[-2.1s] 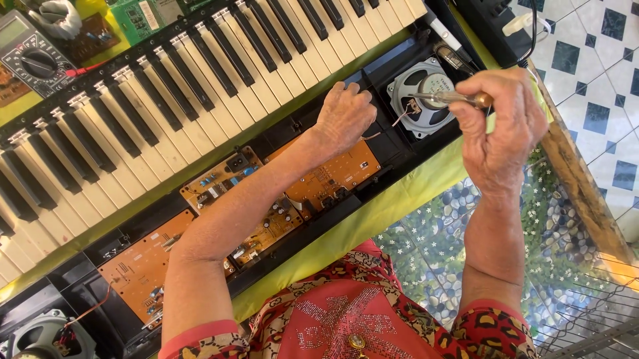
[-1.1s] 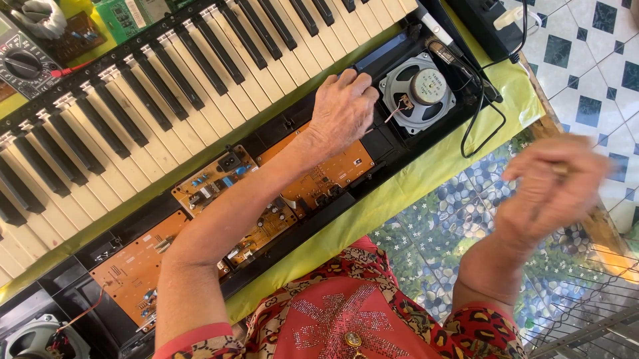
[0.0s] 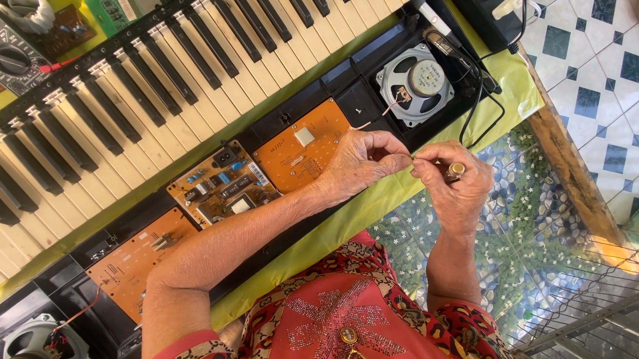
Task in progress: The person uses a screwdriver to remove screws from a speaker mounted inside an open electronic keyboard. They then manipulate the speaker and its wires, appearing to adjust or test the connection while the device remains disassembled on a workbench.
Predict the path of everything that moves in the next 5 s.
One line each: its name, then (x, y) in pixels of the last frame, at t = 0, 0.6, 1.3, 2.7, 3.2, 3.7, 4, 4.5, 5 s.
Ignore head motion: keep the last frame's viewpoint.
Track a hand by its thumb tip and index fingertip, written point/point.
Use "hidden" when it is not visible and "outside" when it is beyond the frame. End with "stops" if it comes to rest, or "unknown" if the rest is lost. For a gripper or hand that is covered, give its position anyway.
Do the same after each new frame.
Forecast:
clear-handled screwdriver with brass cap: (452, 173) (442, 194) (457, 185) (487, 104) (491, 101) (494, 100) (494, 101) (494, 101) (494, 95)
left hand: (411, 158)/(411, 156) (414, 161)/(412, 158) (413, 167)/(411, 167) (402, 210)/(396, 213) (401, 208)/(395, 211) (398, 206)/(394, 211) (400, 208)/(395, 211) (401, 210)/(396, 209) (424, 186)/(427, 180)
right hand: (413, 158)/(422, 156) (412, 160)/(417, 159) (434, 160)/(438, 161) (453, 85)/(464, 84) (464, 87)/(463, 83) (452, 90)/(465, 86) (454, 90)/(465, 87) (451, 89)/(461, 83) (448, 89)/(459, 73)

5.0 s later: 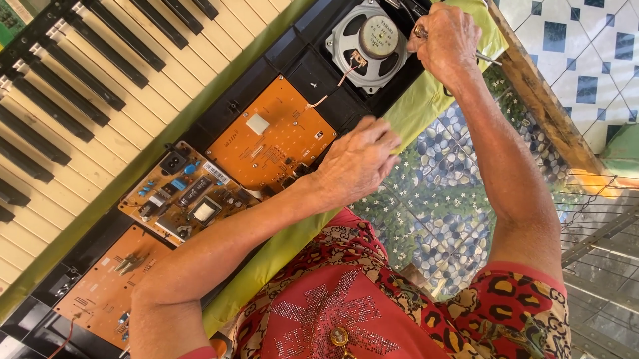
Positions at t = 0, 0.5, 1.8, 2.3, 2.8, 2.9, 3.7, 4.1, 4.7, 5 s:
clear-handled screwdriver with brass cap: (454, 46) (457, 47) (477, 57) (452, 59) (451, 57) (451, 58) (445, 61) (450, 66) (456, 61) (458, 61)
left hand: (393, 157)/(395, 149) (411, 138)/(401, 99) (432, 49)/(430, 53) (404, 69)/(412, 54) (410, 53)/(413, 46) (414, 50)/(415, 39) (413, 45)/(414, 38) (412, 43)/(418, 25) (415, 34)/(417, 27) (416, 33)/(418, 25)
right hand: (406, 46)/(416, 27) (415, 48)/(421, 42) (433, 42)/(441, 38) (430, 47)/(435, 46) (425, 57)/(434, 51) (422, 58)/(431, 51) (420, 58)/(432, 53) (415, 57)/(429, 52) (433, 63)/(434, 53) (430, 62)/(432, 52)

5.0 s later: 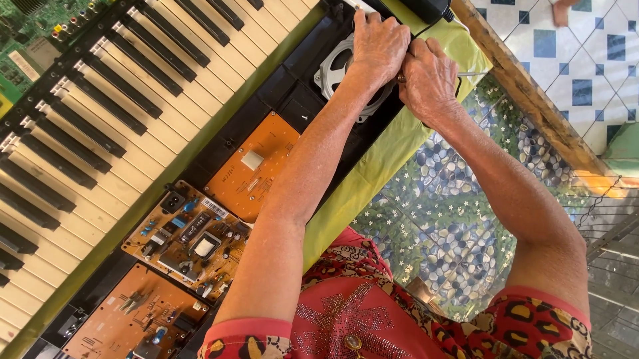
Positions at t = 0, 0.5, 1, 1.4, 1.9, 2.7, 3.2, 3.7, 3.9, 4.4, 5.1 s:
clear-handled screwdriver with brass cap: (437, 77) (437, 78) (439, 74) (436, 75) (433, 77) (454, 79) (431, 79) (435, 80) (431, 79) (430, 78) (428, 64)
left hand: (396, 52)/(396, 45) (395, 52)/(396, 46) (396, 51)/(398, 45) (395, 51)/(397, 44) (391, 52)/(397, 42) (382, 59)/(392, 45) (381, 58)/(391, 48) (389, 51)/(391, 49) (387, 50)/(391, 47) (380, 58)/(392, 47) (384, 62)/(394, 45)
right hand: (411, 79)/(412, 70) (406, 84)/(407, 73) (411, 81)/(416, 73) (407, 73)/(413, 70) (412, 77)/(409, 76) (435, 72)/(439, 71) (428, 70)/(434, 72) (430, 69)/(433, 72) (429, 69)/(432, 72) (427, 68)/(430, 71) (424, 51)/(439, 41)

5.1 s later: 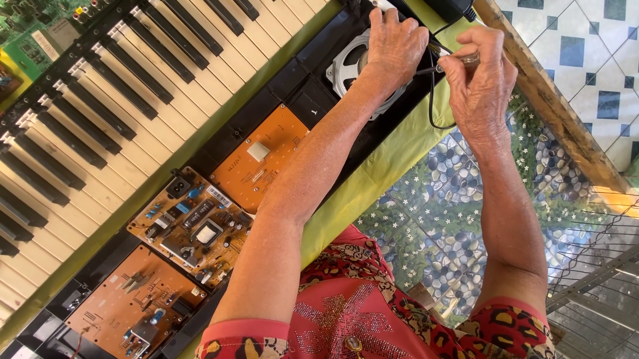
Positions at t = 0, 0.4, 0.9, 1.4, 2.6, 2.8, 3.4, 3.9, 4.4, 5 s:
clear-handled screwdriver with brass cap: (449, 65) (447, 55) (448, 51) (444, 47) (443, 51) (439, 47) (434, 53) (441, 65) (427, 75) (494, 84)
left hand: (404, 61)/(415, 44) (406, 61)/(415, 45) (403, 62)/(413, 48) (436, 66)/(422, 61) (428, 69)/(426, 64) (426, 69)/(420, 62) (426, 67)/(416, 50) (304, 93)/(296, 79) (305, 102)/(304, 106) (320, 85)/(315, 89)
right hand: (446, 51)/(462, 41) (439, 44)/(453, 37) (441, 35)/(459, 29) (462, 27)/(456, 12) (452, 37)/(445, 31) (446, 27)/(444, 29) (448, 43)/(442, 36) (464, 61)/(460, 46) (438, 81)/(438, 63) (519, 74)/(513, 65)

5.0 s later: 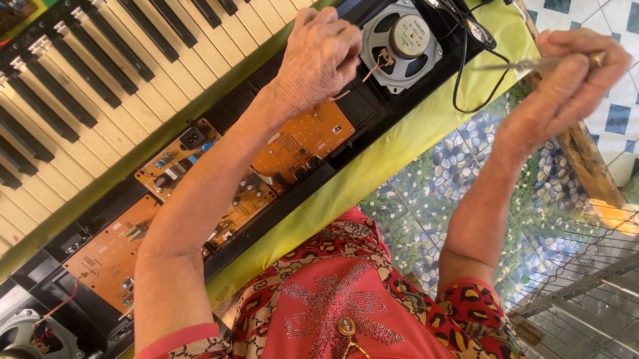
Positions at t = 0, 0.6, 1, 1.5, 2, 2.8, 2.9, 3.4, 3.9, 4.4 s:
clear-handled screwdriver with brass cap: (539, 64) (458, 95) (449, 99) (444, 101) (438, 84) stops
small metal screw: hidden (416, 82) (413, 93) (407, 100) hidden hidden hidden hidden hidden hidden
left hand: (351, 53)/(347, 56) (419, 87)/(406, 86) (415, 91)/(408, 84) (409, 100)/(405, 80) (365, 133)/(368, 130) (358, 160)/(361, 144) (355, 161)/(361, 145) (347, 169)/(362, 139) (350, 154)/(362, 135) (348, 150)/(359, 133)
right hand: (569, 53)/(564, 44) (410, 80)/(424, 76) (423, 85)/(421, 85) (414, 96)/(415, 96) (400, 83)/(405, 81) (398, 89)/(401, 83) (400, 89)/(401, 85) (399, 83)/(399, 82) (403, 81)/(400, 82) (410, 81)/(405, 78)

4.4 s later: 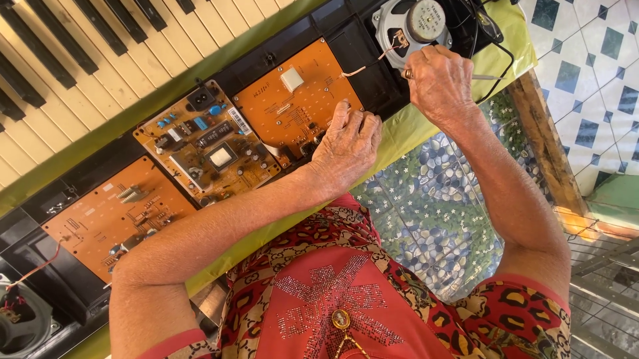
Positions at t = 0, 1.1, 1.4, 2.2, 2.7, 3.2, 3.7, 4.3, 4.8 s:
clear-handled screwdriver with brass cap: (447, 76) (450, 78) (451, 75) (456, 70) (450, 72) (456, 68) (452, 61) (452, 43) (463, 37)
left hand: (358, 132)/(370, 116) (365, 134)/(371, 119) (364, 135)/(372, 120) (389, 101)/(400, 88) (391, 92)/(400, 83) (385, 90)/(405, 74) (427, 83)/(420, 66) (438, 63)/(424, 66) (446, 57)/(439, 63)
right hand: (419, 72)/(415, 69) (407, 74)/(411, 69) (408, 75)/(415, 66) (459, 63)/(460, 59) (452, 65)/(454, 62) (467, 47)/(474, 51) (455, 41)/(467, 46) (455, 22)/(466, 28) (459, 20)/(469, 17)

